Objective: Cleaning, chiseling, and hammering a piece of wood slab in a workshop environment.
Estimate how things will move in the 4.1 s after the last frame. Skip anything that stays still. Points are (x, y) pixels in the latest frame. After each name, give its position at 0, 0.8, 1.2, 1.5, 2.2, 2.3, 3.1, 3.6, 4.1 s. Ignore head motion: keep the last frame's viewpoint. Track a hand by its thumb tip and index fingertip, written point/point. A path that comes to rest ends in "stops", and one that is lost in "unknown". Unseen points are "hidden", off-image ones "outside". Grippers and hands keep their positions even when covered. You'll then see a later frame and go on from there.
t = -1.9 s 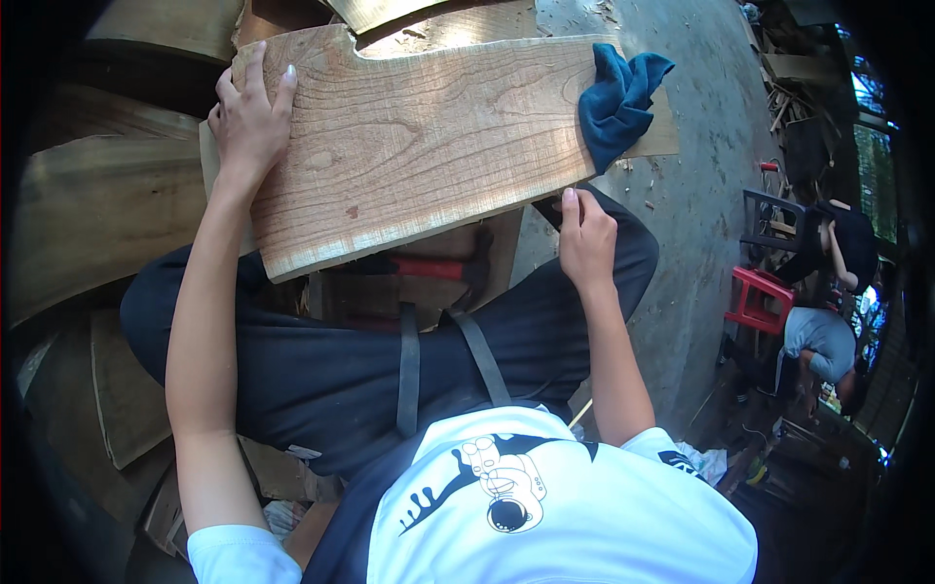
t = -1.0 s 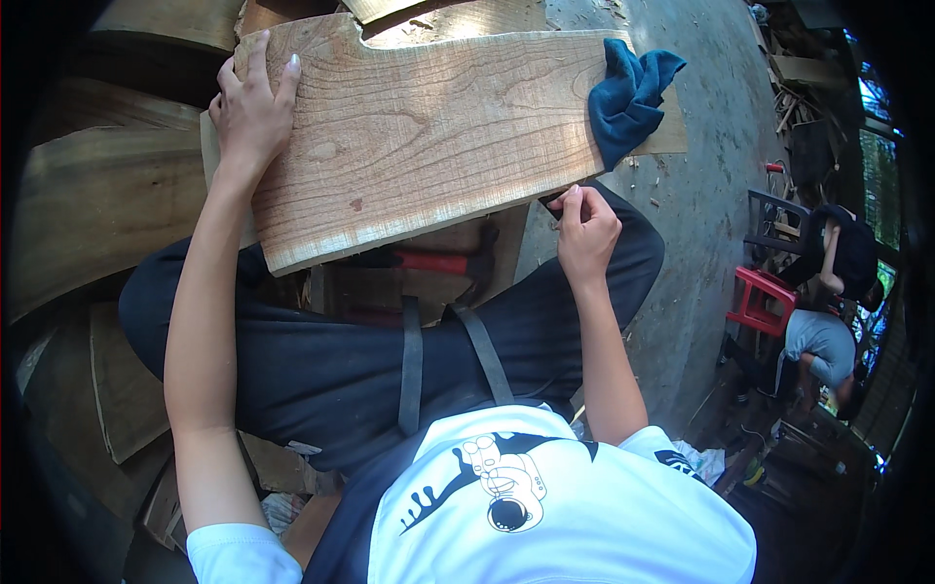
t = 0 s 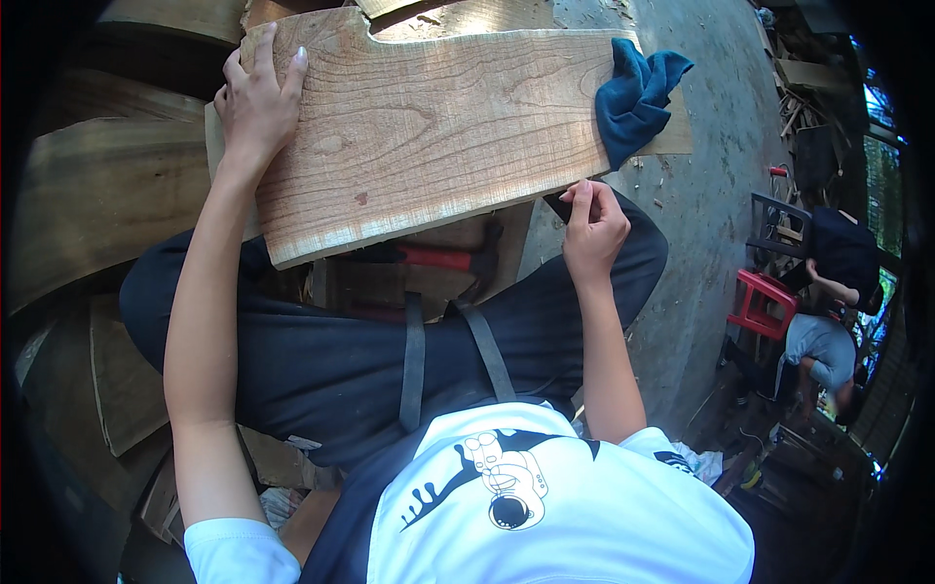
blue cloth: (636, 98) (636, 98) (636, 98) (628, 88) (295, 82) (272, 91) (364, 60) (488, 137) (458, 136)
left hand: (298, 55)/(265, 26) (297, 55)/(266, 25) (293, 59)/(262, 31) (305, 56)/(275, 26) (258, 44)/(250, 26) (228, 48)/(226, 33) (357, 67)/(366, 29) (441, 139)/(462, 116) (431, 137)/(455, 112)
right hand: (582, 181)/(571, 191) (473, 251)/(472, 255) (583, 189)/(591, 196) (622, 90)/(654, 84) (318, 44)/(296, 52) (352, 15)/(307, 37) (461, 57)/(468, 32) stops

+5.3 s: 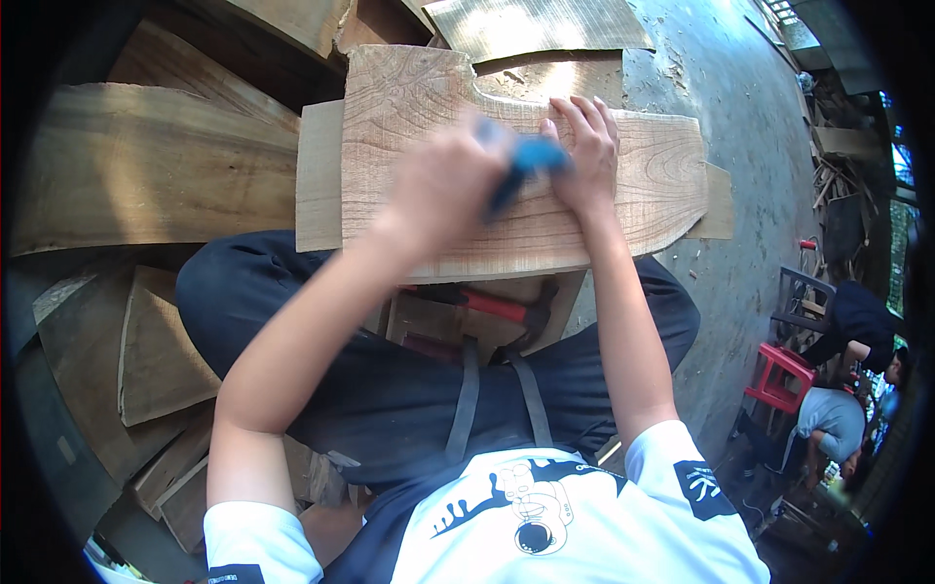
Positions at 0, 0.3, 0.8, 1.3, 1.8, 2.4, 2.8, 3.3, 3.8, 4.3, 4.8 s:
blue cloth: (519, 161) (493, 159) (463, 159) (378, 110) (400, 85) (504, 140) (482, 185) (435, 193) (448, 142) (435, 184) (437, 200)
left hand: (463, 160)/(480, 135) (483, 202)/(495, 183) (420, 168)/(436, 136) (379, 155)/(395, 122) (400, 109)/(411, 78) (494, 167)/(491, 145) (496, 142)/(482, 144) (412, 95)/(408, 59) (417, 88)/(411, 48) (395, 72)/(394, 44) (392, 64)/(391, 52)
right hand: (549, 123)/(558, 99) (546, 124)/(557, 100) (544, 121)/(555, 99) (548, 123)/(558, 100) (544, 122)/(556, 99) (564, 120)/(564, 102) (482, 198)/(518, 136) (417, 241)/(431, 182) (433, 159)/(446, 114) (421, 200)/(431, 161) (419, 217)/(434, 178)

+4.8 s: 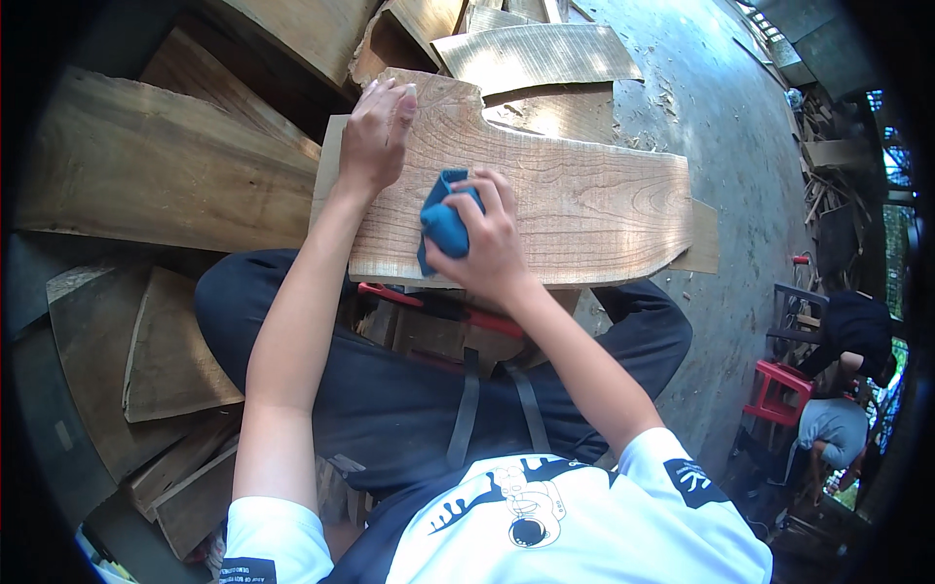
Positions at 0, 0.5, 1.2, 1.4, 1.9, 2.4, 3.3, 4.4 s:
blue cloth: (446, 220) (423, 117) (472, 128) (468, 187) (442, 159) (449, 118) (479, 174) (480, 164)
left hand: (409, 97)/(406, 85) (437, 133)/(432, 95) (478, 143)/(480, 115) (468, 194)/(475, 163) (455, 164)/(447, 136) (461, 120)/(443, 101) (488, 186)/(484, 161) (477, 179)/(479, 149)
right hand: (429, 236)/(444, 201) (428, 106)/(424, 75) (496, 100)/(498, 104) (489, 109)/(484, 110) (479, 114)/(475, 114) (488, 112)/(487, 111) (494, 120)/(494, 120) (498, 111)/(498, 113)

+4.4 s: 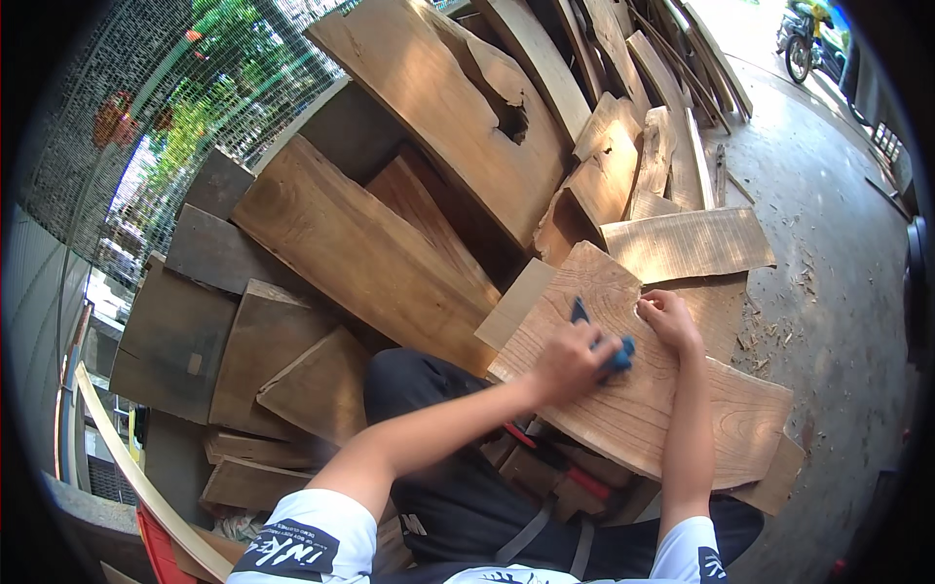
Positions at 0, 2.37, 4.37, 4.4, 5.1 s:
blue cloth: (609, 350) (592, 324) (581, 499) stops
red and black claw hammer: (567, 470) (542, 472) (802, 466) (795, 455) (639, 460)
left hand: (604, 361)/(611, 338) (606, 325)/(597, 305) (608, 479)/(594, 469) (605, 480)/(592, 469) (654, 444)/(640, 446)
right hand: (640, 303)/(642, 303) (559, 502)/(550, 476) (827, 494)/(858, 464) (822, 486)/(853, 461) (601, 498)/(635, 482)

